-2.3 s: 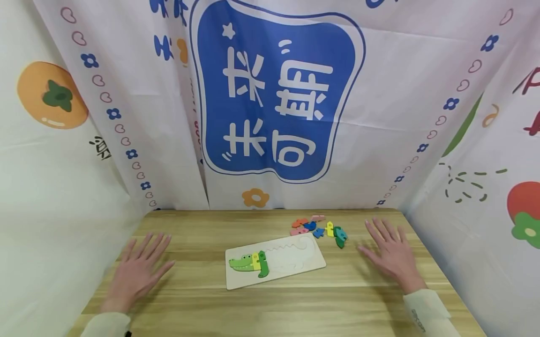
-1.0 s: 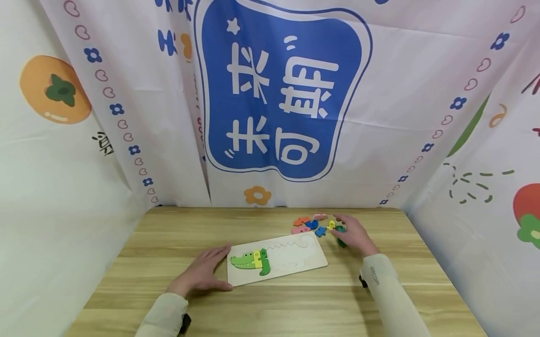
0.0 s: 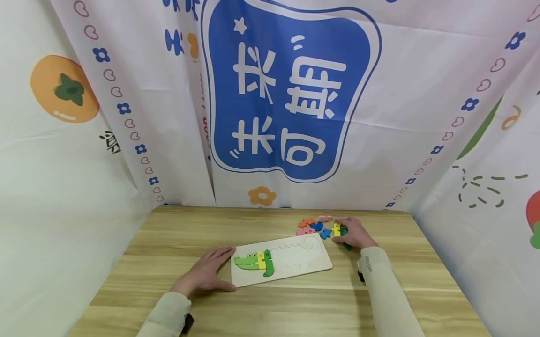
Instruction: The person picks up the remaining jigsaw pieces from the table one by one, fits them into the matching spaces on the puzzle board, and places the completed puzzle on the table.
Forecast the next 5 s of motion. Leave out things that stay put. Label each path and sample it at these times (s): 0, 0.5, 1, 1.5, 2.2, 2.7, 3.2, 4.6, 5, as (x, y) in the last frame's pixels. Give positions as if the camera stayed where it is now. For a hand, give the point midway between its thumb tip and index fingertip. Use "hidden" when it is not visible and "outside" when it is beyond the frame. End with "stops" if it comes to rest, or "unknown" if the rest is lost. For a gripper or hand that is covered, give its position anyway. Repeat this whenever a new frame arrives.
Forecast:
yellow puzzle piece: (337, 229) (337, 229) (337, 222) (335, 220) (328, 223) (312, 229) (297, 241) (276, 255) (275, 256)
right hand: (326, 230) (327, 229) (328, 222) (326, 219) (318, 222) (301, 229) (287, 240) (265, 255) (264, 257)

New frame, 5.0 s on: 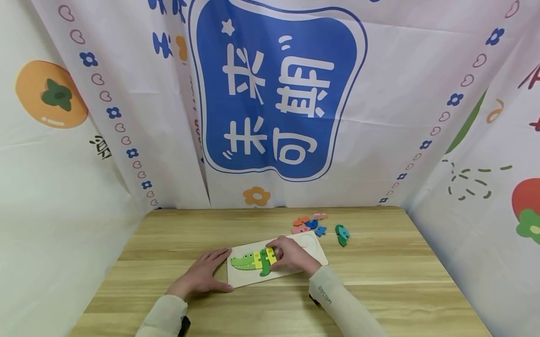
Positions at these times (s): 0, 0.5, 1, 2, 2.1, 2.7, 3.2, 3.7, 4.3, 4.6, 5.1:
right hand: (260, 257) (261, 257) (261, 257) (261, 258) (262, 258) (264, 251) (284, 235) (297, 225) (312, 215) (305, 214) (296, 219)

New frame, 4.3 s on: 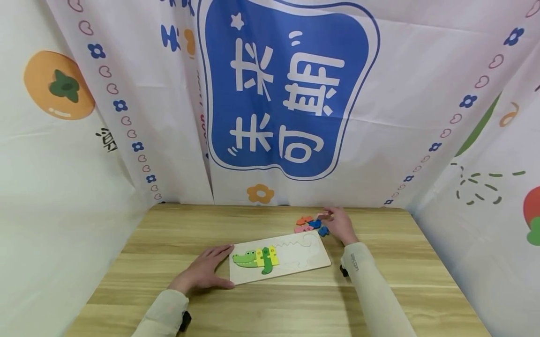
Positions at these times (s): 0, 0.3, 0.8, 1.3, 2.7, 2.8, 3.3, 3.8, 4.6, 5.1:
right hand: (316, 214) (309, 214) (299, 217) stops

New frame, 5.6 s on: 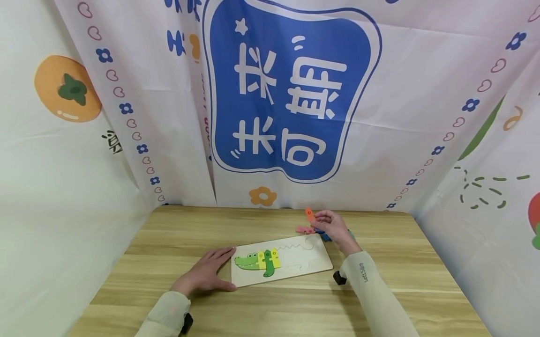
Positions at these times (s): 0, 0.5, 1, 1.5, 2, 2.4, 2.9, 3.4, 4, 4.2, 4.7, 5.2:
orange puzzle piece: (310, 217) (313, 218) (307, 223) (291, 238) (282, 253) stops
right hand: (305, 218) (305, 215) (299, 222) (282, 237) (273, 249) (271, 252) (272, 254) (272, 255) (273, 255) (274, 254) (275, 251) (297, 233)

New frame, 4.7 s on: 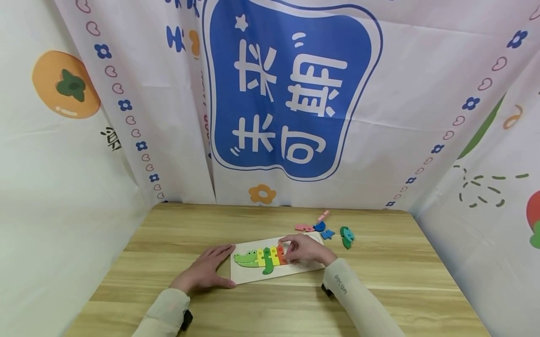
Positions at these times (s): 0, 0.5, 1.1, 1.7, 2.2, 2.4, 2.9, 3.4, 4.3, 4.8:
light pink puzzle piece: (323, 216) (323, 216) (323, 216) (323, 216) (322, 217) (323, 215) (315, 213) (311, 215) (307, 219) (305, 220)
right hand: (274, 249) (296, 231) (314, 225) (314, 211) (310, 214) (311, 214) (305, 211) (302, 212) (298, 218) (297, 222)

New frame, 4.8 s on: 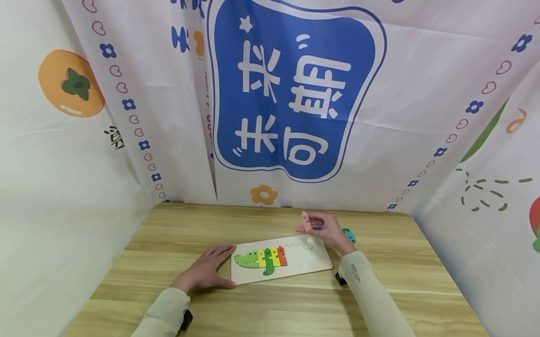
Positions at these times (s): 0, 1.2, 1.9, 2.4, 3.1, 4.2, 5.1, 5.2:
light pink puzzle piece: (306, 221) (306, 221) (299, 227) (297, 232) (288, 252) stops
right hand: (298, 223) (298, 225) (291, 225) (289, 231) (279, 249) (279, 252) (293, 232) (297, 229)

